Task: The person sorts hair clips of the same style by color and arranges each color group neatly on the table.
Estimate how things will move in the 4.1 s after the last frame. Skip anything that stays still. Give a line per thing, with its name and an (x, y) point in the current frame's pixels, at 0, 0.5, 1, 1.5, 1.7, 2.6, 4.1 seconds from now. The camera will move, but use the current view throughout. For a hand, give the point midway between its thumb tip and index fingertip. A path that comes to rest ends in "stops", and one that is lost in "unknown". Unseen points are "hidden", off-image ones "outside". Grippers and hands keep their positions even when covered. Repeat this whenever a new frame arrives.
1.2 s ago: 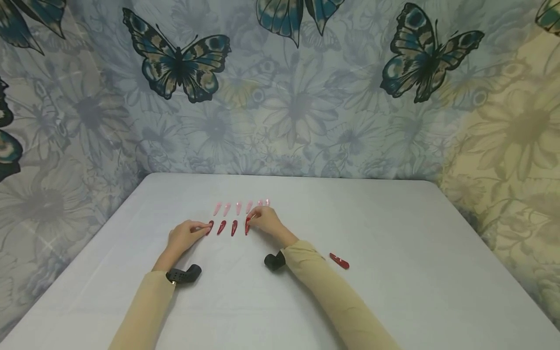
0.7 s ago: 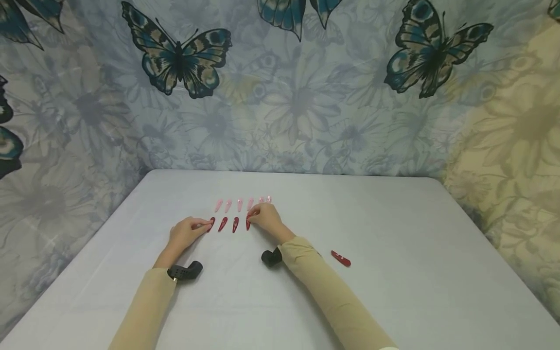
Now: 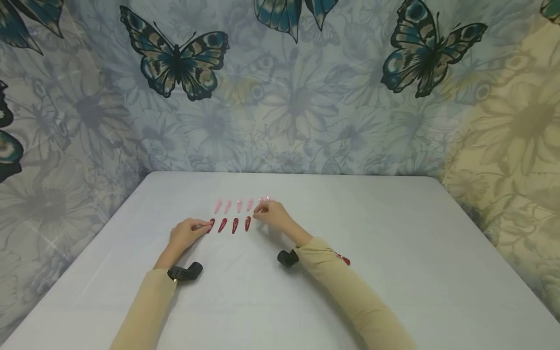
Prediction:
red snap hair clip: hidden hidden (335, 255) (333, 254) (337, 256) (316, 234) (259, 222)
right hand: (263, 216) (329, 241) (352, 259) (351, 257) (354, 256) (326, 234) (264, 219)

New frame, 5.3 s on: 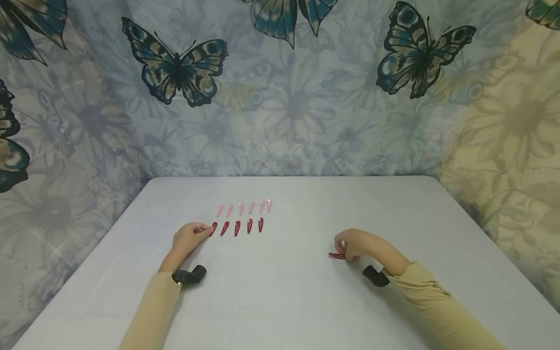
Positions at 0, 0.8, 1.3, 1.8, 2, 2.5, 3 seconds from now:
red snap hair clip: (338, 256) (303, 239) (276, 226) (268, 224) stops
right hand: (356, 258) (314, 238) (283, 223) (278, 221) (278, 220) (277, 218) (276, 224)

